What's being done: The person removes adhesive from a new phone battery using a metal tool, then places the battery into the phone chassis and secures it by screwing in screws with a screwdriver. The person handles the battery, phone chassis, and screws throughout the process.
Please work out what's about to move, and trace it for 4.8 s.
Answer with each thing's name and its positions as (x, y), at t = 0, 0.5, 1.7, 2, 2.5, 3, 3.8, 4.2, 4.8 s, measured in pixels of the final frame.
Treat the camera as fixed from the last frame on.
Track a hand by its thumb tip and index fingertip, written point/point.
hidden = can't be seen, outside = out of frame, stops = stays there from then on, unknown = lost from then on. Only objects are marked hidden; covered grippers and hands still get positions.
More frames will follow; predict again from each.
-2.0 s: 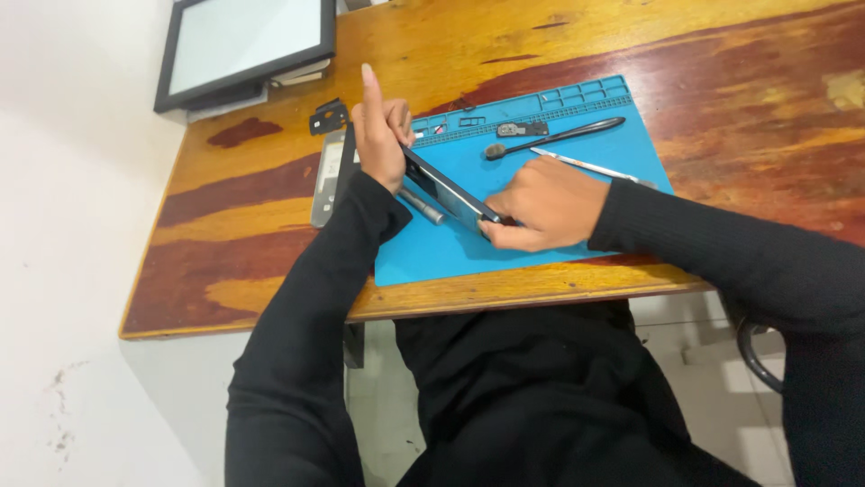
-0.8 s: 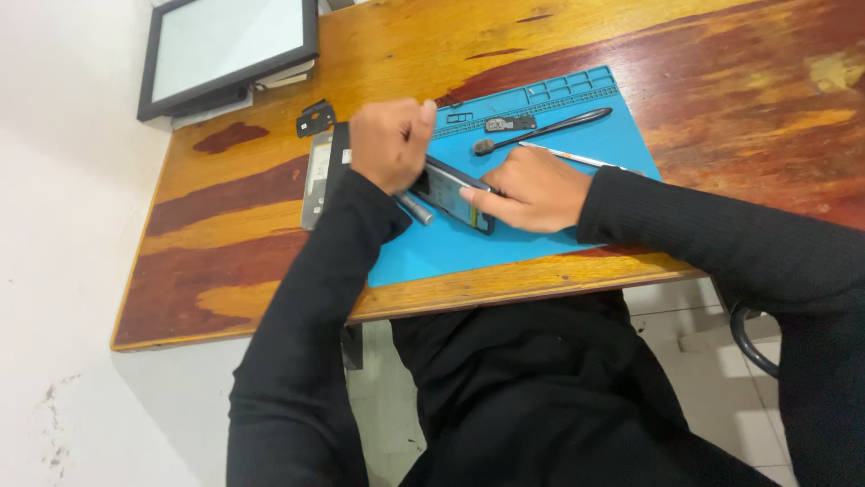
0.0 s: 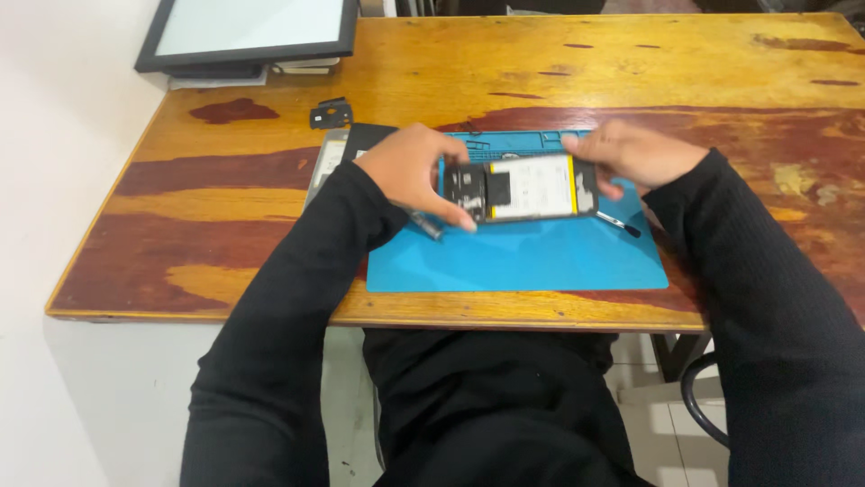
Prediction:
opened black phone with battery: (520, 189) (513, 230) (525, 196) stops
small black speaker module: (528, 148) (528, 148) (528, 148) (528, 148) (528, 148) (524, 130) (506, 140) (509, 155) (511, 158)
left hand: (462, 230)/(454, 181) (471, 266)/(462, 207) (485, 230)/(467, 193) (421, 95)/(400, 96) (389, 198)/(400, 164) (441, 155)/(430, 127) (502, 172)/(494, 139) (486, 169)/(485, 163) (451, 165)/(447, 162)
right hand: (566, 138)/(597, 192) (539, 202)/(570, 224) (571, 164)/(581, 153) (587, 147)/(601, 127) (570, 149)/(575, 135) (540, 135)/(542, 129) (514, 148)/(512, 148) (507, 165)/(506, 167) (514, 166)/(515, 160)

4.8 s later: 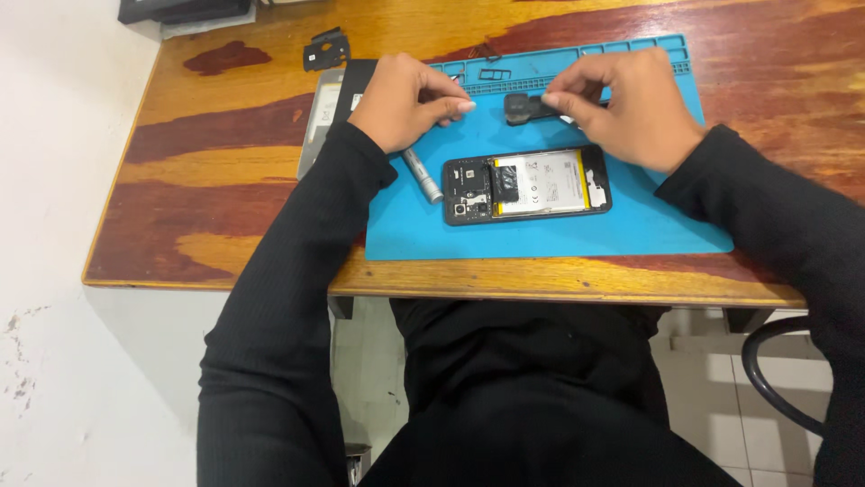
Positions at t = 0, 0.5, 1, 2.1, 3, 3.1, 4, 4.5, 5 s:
small black speaker module: (532, 107) (543, 92) (466, 119) stops
black-handled brush: (614, 70) (614, 70) (539, 109) (484, 109) stops
silver precision screwdriver: (420, 173) (420, 173) (420, 173) (473, 146) (505, 112) (498, 115) (506, 117) (513, 121) (498, 123)
left hand: (470, 106)/(466, 102) (460, 117)/(459, 110) (426, 99)/(425, 87) (459, 144)/(464, 125) (407, 185)/(383, 135) (405, 183)/(387, 136) (396, 159)/(398, 142) (397, 150)/(395, 137) (406, 126)/(395, 123)
right hand: (554, 103)/(556, 93) (576, 85)/(578, 75) (546, 106)/(551, 95) (492, 146)/(488, 117) (516, 101)/(525, 78) (515, 102)/(523, 79) (519, 104)/(525, 83) (516, 111)/(523, 85) (507, 115)/(512, 91)

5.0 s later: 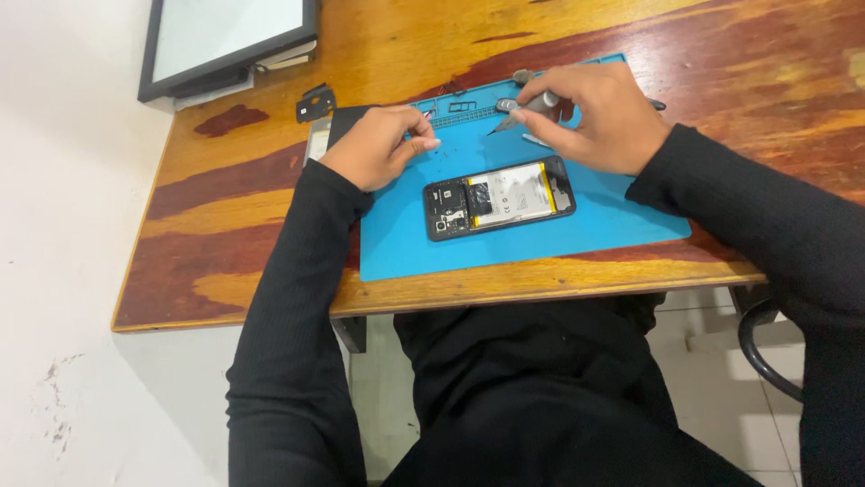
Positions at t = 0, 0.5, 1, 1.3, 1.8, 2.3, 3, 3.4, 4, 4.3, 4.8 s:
silver precision screwdriver: (526, 112) (497, 126) (501, 120) (502, 120) (502, 121) (504, 125) (506, 125) (504, 126) (515, 120) (508, 132) (500, 145)
tiny black screw: hidden (434, 123) (443, 119) (445, 119) (446, 120) (445, 125) (448, 126) (447, 129) (458, 146) (458, 164) (463, 182)
left hand: (432, 142)/(422, 141) (437, 107)/(440, 126) (443, 107)/(443, 130) (445, 108)/(445, 131) (446, 109)/(443, 136) (447, 113)/(446, 141) (450, 113)/(447, 141) (450, 115)/(445, 143) (460, 142)/(456, 154) (453, 149)/(446, 171) (459, 168)/(460, 186)
right hand: (524, 120)/(526, 99) (512, 143)/(505, 112) (514, 135)/(507, 107) (513, 134)/(508, 106) (516, 134)/(508, 106) (516, 139)/(511, 110) (519, 139)/(514, 110) (517, 139)/(512, 110) (528, 121)/(569, 89) (524, 133)/(547, 99) (509, 147)/(523, 123)

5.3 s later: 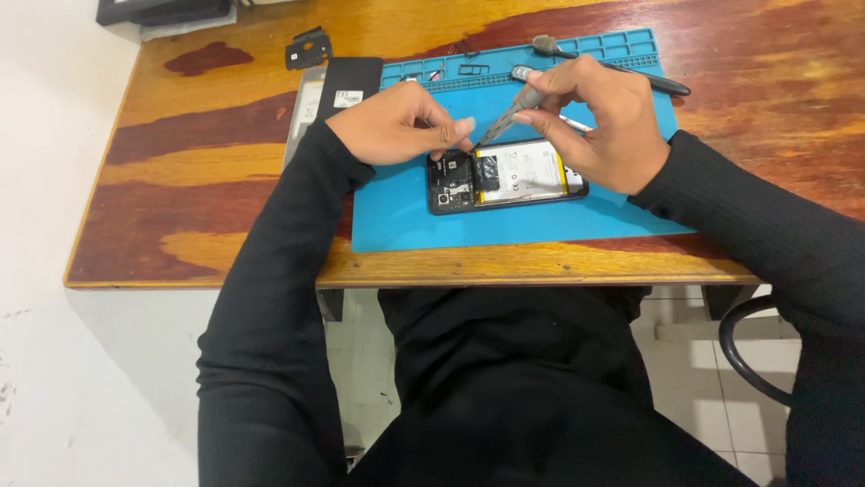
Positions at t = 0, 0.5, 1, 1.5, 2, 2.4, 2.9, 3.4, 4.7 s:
silver precision screwdriver: (511, 115) (449, 120) (447, 124) (438, 130) (454, 122) (461, 123) (471, 107) (473, 103) (477, 99)
tiny black screw: (473, 152) (448, 158) (438, 163) (430, 171) (437, 172) hidden hidden hidden hidden
left hand: (470, 134)/(465, 152) (431, 94)/(430, 115) (416, 155)/(431, 139) (433, 143)/(423, 131) (421, 115)/(412, 117) (431, 104)/(427, 128) (428, 92)/(427, 117) (430, 95)/(430, 120) (421, 92)/(422, 122)
right hand: (523, 117)/(539, 90) (464, 108)/(442, 86) (461, 135)/(444, 88) (457, 150)/(438, 101) (462, 152)/(458, 87) (464, 142)/(466, 93) (483, 108)/(513, 94) (487, 104)/(515, 88) (494, 95)/(536, 79)

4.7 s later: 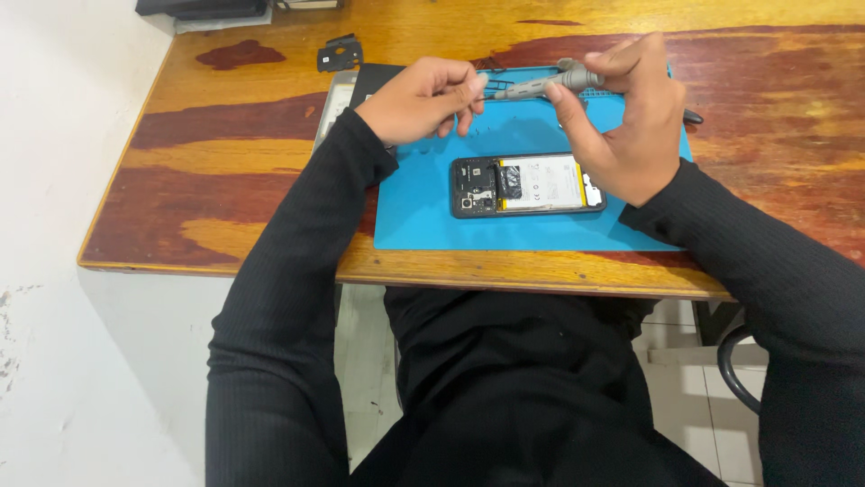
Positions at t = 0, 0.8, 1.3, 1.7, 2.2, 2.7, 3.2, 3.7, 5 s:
silver precision screwdriver: (541, 87) (549, 85) (517, 121) (529, 110) (532, 112) (535, 104) stops
tiny black screw: (478, 99) (487, 127) (468, 156) hidden hidden hidden (473, 111) (478, 113) (483, 117)
left hand: (482, 80)/(474, 112) (468, 56)/(486, 132) (470, 108)/(469, 154) (460, 176)/(461, 159) (470, 158)/(460, 152) (483, 110)/(467, 129) (478, 104)/(467, 123) (480, 101)/(465, 126) (486, 108)/(468, 133)
right hand: (555, 85)/(600, 70) (571, 65)/(608, 53) (521, 114)/(554, 87) (535, 102)/(571, 82) (537, 102)/(573, 81) (545, 96)/(588, 84) (549, 95)/(593, 83) (548, 97)/(595, 88) (546, 103)/(588, 93)

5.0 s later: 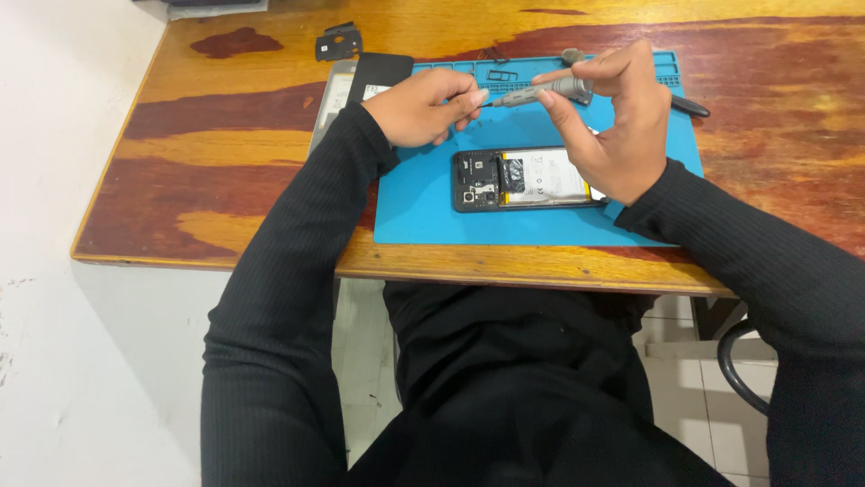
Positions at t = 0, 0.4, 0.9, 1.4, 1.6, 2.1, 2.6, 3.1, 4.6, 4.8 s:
silver precision screwdriver: (535, 93) (536, 95) (538, 97) (536, 96) (533, 103) (531, 96) (534, 93) (532, 93) (526, 99) (520, 105)
tiny black screw: (481, 106) (480, 103) (482, 105) (478, 106) (471, 119) (463, 102) (464, 95) (463, 95) (461, 104) (461, 115)
left hand: (484, 96)/(466, 121) (485, 93)/(467, 117) (483, 93)/(468, 118) (483, 94)/(468, 119) (475, 101)/(463, 131) (464, 111)/(460, 110) (462, 101)/(459, 92) (461, 104)/(461, 95) (464, 119)/(458, 107) (459, 130)/(455, 116)
right hand: (546, 91)/(588, 80) (550, 94)/(588, 80) (550, 94)/(593, 87) (551, 91)/(595, 85) (544, 101)/(584, 84) (543, 101)/(585, 91) (555, 99)/(598, 80) (547, 97)/(590, 84) (537, 104)/(579, 86) (532, 109)/(570, 90)

